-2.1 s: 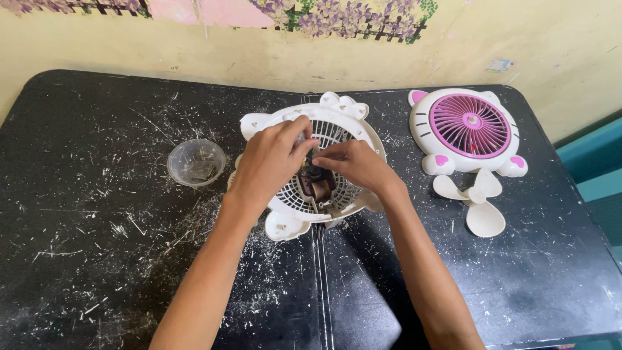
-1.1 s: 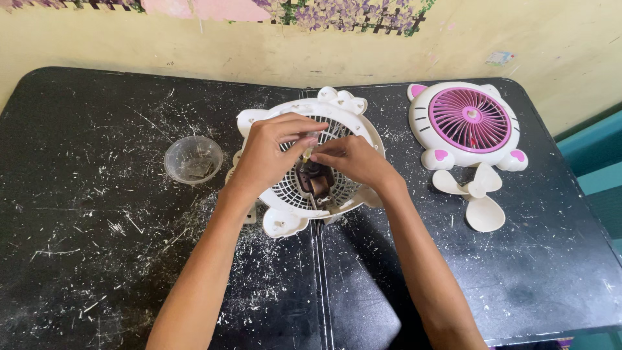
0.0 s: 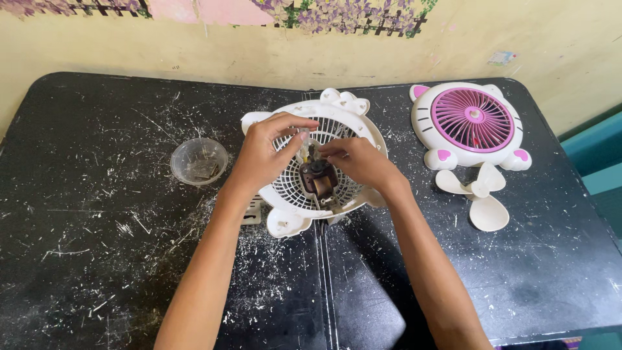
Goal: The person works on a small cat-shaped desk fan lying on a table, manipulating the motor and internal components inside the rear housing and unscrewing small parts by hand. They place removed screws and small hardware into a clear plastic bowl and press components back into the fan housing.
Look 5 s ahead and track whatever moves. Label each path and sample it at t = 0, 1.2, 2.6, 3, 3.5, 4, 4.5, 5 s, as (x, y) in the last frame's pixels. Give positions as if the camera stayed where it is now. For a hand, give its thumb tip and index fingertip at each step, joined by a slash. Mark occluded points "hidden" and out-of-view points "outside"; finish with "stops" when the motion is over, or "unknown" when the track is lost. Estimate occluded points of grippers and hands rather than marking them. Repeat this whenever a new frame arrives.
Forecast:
left hand: (307, 135)/(317, 124) (315, 144)/(324, 130) (300, 139)/(308, 125) (310, 138)/(314, 118) (312, 135)/(317, 124) (306, 141)/(307, 129) (305, 148)/(311, 138) (304, 134)/(293, 126)

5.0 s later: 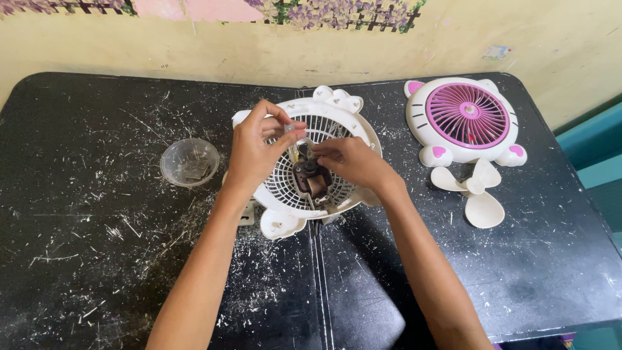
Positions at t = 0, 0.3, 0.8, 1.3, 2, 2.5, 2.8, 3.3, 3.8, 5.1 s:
clear-handled screwdriver: (294, 142) (292, 145) (301, 142) (296, 149) (300, 146) (299, 145) (298, 134) (313, 139) stops
left hand: (297, 133)/(285, 125) (299, 138)/(279, 132) (310, 146)/(302, 130) (300, 142)/(298, 135) (304, 140)/(302, 132) (303, 140)/(301, 130) (302, 133)/(298, 110) (314, 138)/(304, 126) (311, 136)/(297, 124) (324, 141)/(311, 132)
right hand: (322, 162)/(314, 148) (321, 163)/(314, 149) (321, 165)/(315, 150) (320, 163)/(313, 148) (321, 163)/(312, 148) (328, 161)/(314, 147) (334, 151)/(319, 136) (346, 156)/(338, 116) (358, 159)/(336, 116) (360, 156)/(335, 115)

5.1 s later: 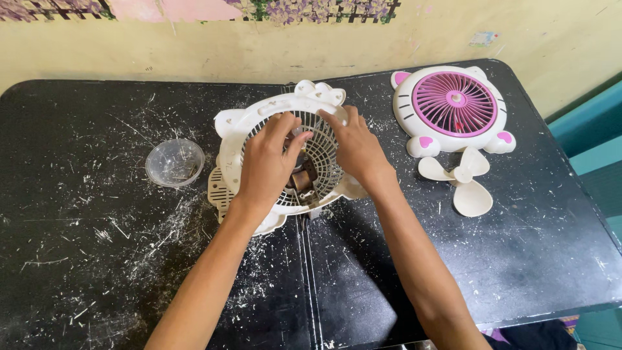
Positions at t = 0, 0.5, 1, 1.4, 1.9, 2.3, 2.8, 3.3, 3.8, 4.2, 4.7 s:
clear-handled screwdriver: (294, 136) (302, 130) (307, 130) (308, 131) (309, 132) (309, 131) (309, 132) (308, 134) (312, 131) (314, 132) (310, 138)
left hand: (308, 136)/(294, 128) (308, 125)/(307, 112) (309, 127)/(310, 102) (312, 132)/(306, 106) (311, 133)/(316, 118) (311, 134)/(315, 123) (309, 133)/(316, 121) (314, 134)/(314, 126) (320, 133)/(309, 130) (321, 135)/(316, 120) (314, 140)/(314, 134)
right hand: (349, 149)/(322, 110) (348, 155)/(323, 112) (326, 113)/(319, 100) (317, 128)/(312, 116) (314, 128)/(315, 115) (312, 128)/(318, 120) (313, 128)/(317, 118) (314, 130)/(312, 115) (319, 129)/(318, 117) (321, 128)/(317, 115) (310, 129)/(317, 119)

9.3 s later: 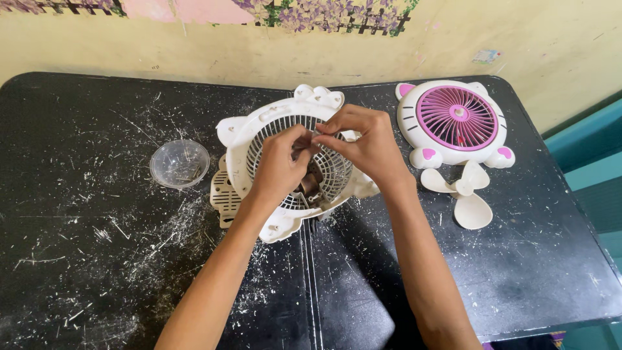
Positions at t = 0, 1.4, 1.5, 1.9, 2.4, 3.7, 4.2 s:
clear-handled screwdriver: (316, 139) (312, 138) (310, 138) (311, 137) (315, 138) (315, 140) (299, 132)
left hand: (314, 146)/(313, 143) (320, 143)/(309, 140) (313, 145)/(309, 141) (312, 145)/(312, 135) (324, 143)/(313, 141) (312, 147)/(313, 138) (298, 142)/(296, 135)
right hand: (319, 140)/(323, 128) (316, 139)/(318, 126) (312, 138)/(315, 128) (311, 136)/(318, 124) (320, 138)/(324, 127) (314, 140)/(324, 132) (304, 140)/(302, 118)

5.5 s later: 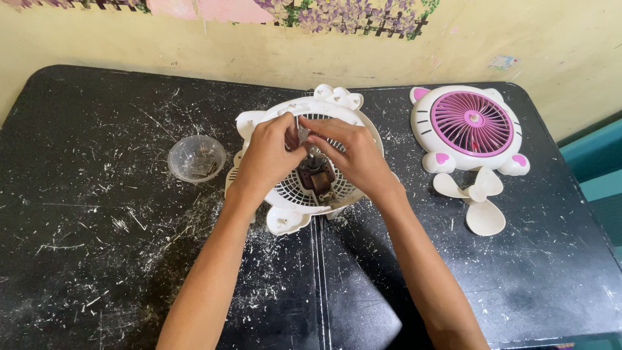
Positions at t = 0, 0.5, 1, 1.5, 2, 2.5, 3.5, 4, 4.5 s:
left hand: (309, 144)/(294, 139) (315, 147)/(297, 143) (309, 153)/(301, 144) (315, 150)/(306, 143) (308, 155)/(318, 144) (307, 150)/(308, 141) (311, 146)/(311, 140) (303, 147)/(301, 133) (302, 147)/(306, 137)
right hand: (310, 142)/(303, 119) (317, 139)/(309, 121) (306, 146)/(319, 139) (313, 148)/(313, 135) (313, 147)/(319, 144) (314, 147)/(308, 133) (312, 140)/(318, 134) (310, 142)/(307, 129) (308, 144)/(309, 134)

